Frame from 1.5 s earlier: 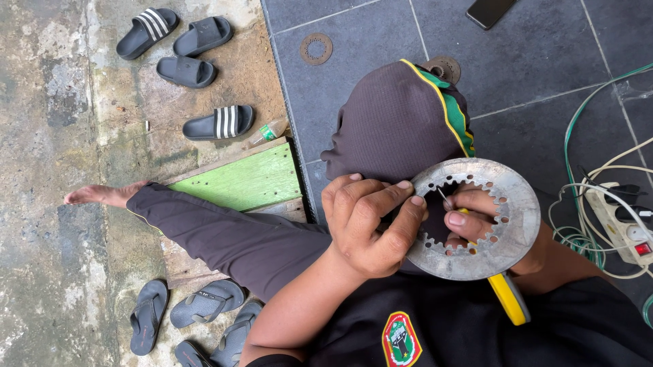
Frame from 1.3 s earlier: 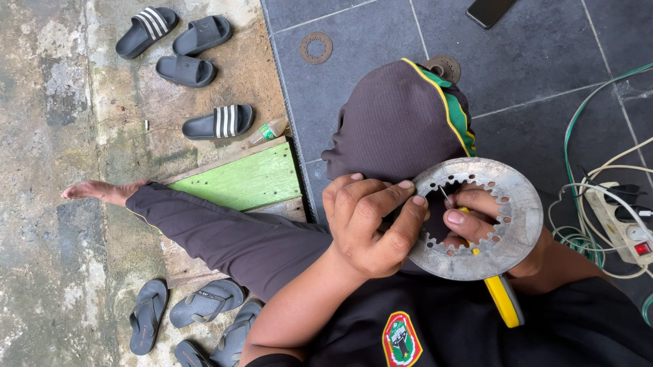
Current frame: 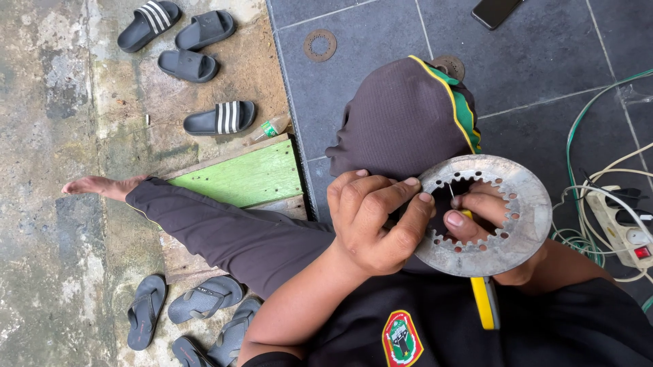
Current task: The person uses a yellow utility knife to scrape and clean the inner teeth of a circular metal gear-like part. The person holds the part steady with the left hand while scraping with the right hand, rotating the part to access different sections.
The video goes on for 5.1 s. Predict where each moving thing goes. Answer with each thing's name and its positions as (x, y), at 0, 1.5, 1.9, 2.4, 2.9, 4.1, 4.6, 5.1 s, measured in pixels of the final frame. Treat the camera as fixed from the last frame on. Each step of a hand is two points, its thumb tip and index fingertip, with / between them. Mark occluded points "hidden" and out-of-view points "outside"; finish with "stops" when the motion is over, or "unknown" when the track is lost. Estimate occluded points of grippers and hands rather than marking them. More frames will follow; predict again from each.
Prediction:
right hand: (456, 230)/(456, 218) (457, 226)/(454, 215) (458, 237)/(457, 220) (460, 228)/(457, 220) (457, 223)/(454, 217) (463, 230)/(459, 221) (449, 198)/(454, 209) (456, 207)/(460, 214)

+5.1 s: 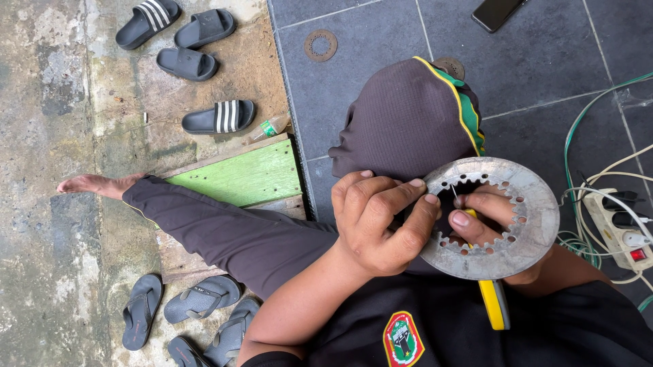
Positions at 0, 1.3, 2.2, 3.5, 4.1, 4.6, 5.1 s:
toothed metal ring disc: (486, 218) (485, 218) (485, 218) (478, 191) (487, 213) (489, 212) (497, 198)
yellow utility knife: (489, 282) (485, 283) (481, 282) (513, 258) (519, 270) (472, 271) (493, 270)
left hand: (425, 202)/(432, 202) (425, 204)/(431, 203) (426, 204)/(432, 203) (413, 195)/(429, 185) (419, 206)/(435, 197) (423, 200)/(436, 197) (427, 196)/(441, 190)
right hand: (456, 208)/(460, 214) (463, 232)/(458, 221) (461, 228)/(458, 220) (470, 228)/(481, 207) (466, 206)/(474, 205) (452, 218)/(451, 212) (458, 225)/(472, 217)

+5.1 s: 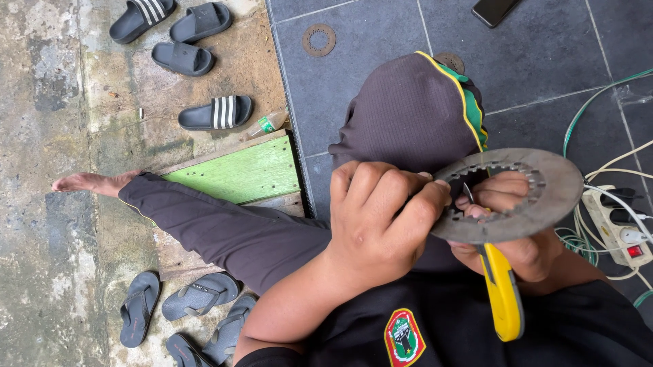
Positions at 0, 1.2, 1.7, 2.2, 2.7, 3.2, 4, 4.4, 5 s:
toothed metal ring disc: (502, 195) (492, 130) (512, 159) (509, 161) (517, 171) (523, 178) (521, 178) (517, 181) (514, 170)
yellow utility knife: (496, 267) (547, 231) (557, 245) (553, 240) (482, 257) (505, 262) (565, 242) (545, 252) (523, 254)
left hand: (430, 192)/(444, 186) (422, 176)/(440, 133) (420, 178)/(450, 155) (418, 177)/(453, 160) (427, 188)/(461, 162) (442, 182)/(470, 172) (439, 176)/(467, 174) (437, 179)/(466, 175) (421, 181)/(455, 165)
right hand: (460, 222)/(475, 214) (508, 206)/(505, 178) (505, 197)/(510, 183) (491, 194)/(488, 185) (449, 199)/(468, 201) (467, 206)/(481, 207) (490, 193)/(503, 188) (482, 192)/(484, 193) (466, 205)/(474, 207)

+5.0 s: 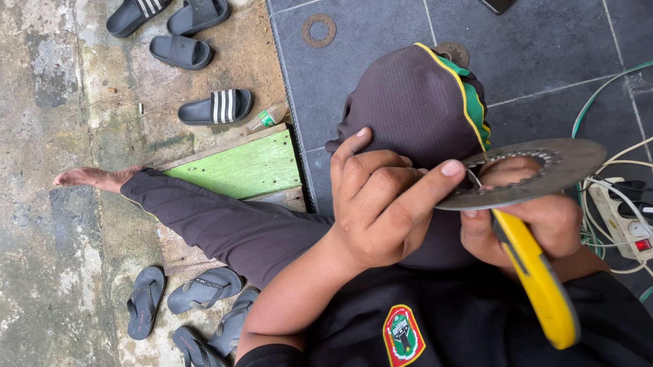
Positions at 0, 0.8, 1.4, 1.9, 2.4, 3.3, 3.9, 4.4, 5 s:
toothed metal ring disc: (515, 173) (461, 133) (470, 131) (499, 162) (505, 179) (504, 210) (495, 216) (492, 217) (488, 215)
yellow utility knife: (524, 257) (543, 244) (573, 234) (562, 236) (549, 256) (511, 284) (528, 268) (530, 263) (523, 258)
left hand: (418, 184)/(453, 166) (412, 175)/(395, 171) (404, 169)/(398, 167) (410, 196)/(420, 176) (415, 187)/(429, 183) (427, 206)/(437, 211) (420, 206)/(429, 213) (416, 204)/(424, 213) (414, 203)/(423, 209)
right hand: (467, 206)/(475, 207) (491, 200)/(515, 187) (499, 194)/(516, 182) (478, 194)/(492, 184) (472, 205)/(483, 179) (473, 231)/(471, 213) (472, 220)/(448, 210) (486, 225)/(459, 210) (452, 223)/(433, 210)

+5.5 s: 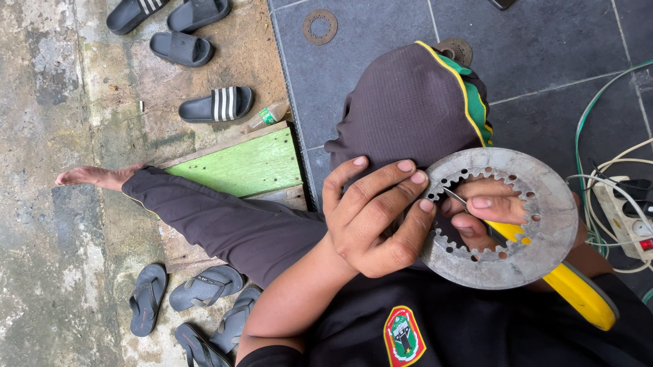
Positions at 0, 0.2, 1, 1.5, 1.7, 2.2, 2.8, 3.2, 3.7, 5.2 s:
yellow utility knife: (539, 261) (532, 265) (520, 272) (519, 270) (506, 276) (509, 273) (526, 268) (497, 276) (517, 272) (517, 272)
right hand: (467, 208)/(420, 214) (465, 219)/(447, 201) (465, 218)/(448, 205) (464, 213)/(447, 203) (469, 216)/(480, 216) (468, 216)/(467, 217) (480, 212)/(457, 204) (465, 216)/(457, 215) (466, 224)/(474, 212) (463, 221)/(472, 211)

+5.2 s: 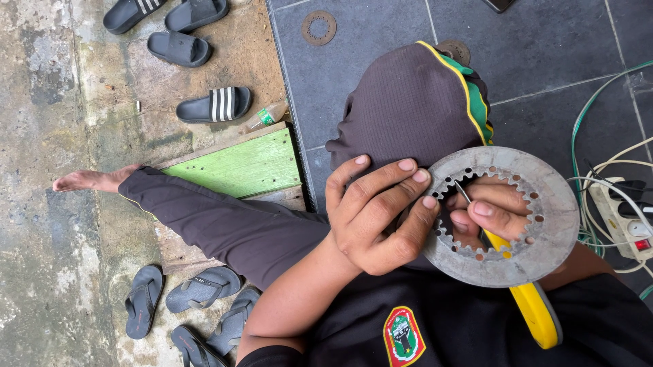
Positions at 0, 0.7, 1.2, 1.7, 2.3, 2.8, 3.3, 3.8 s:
yellow utility knife: (515, 270) (514, 271) (495, 269) (514, 268) (522, 267) (524, 267) (502, 272) (496, 271)
left hand: (426, 197)/(431, 209) (426, 198)/(431, 211) (424, 197)/(430, 210) (423, 200)/(431, 210) (430, 193)/(443, 192) (431, 206)/(437, 197) stops
right hand: (462, 220)/(471, 210) (464, 221)/(474, 211) (467, 210)/(477, 213) (478, 213)/(467, 198) (489, 206)/(456, 200) (507, 222)/(480, 215) (480, 224)/(466, 228) (420, 211)/(428, 174)

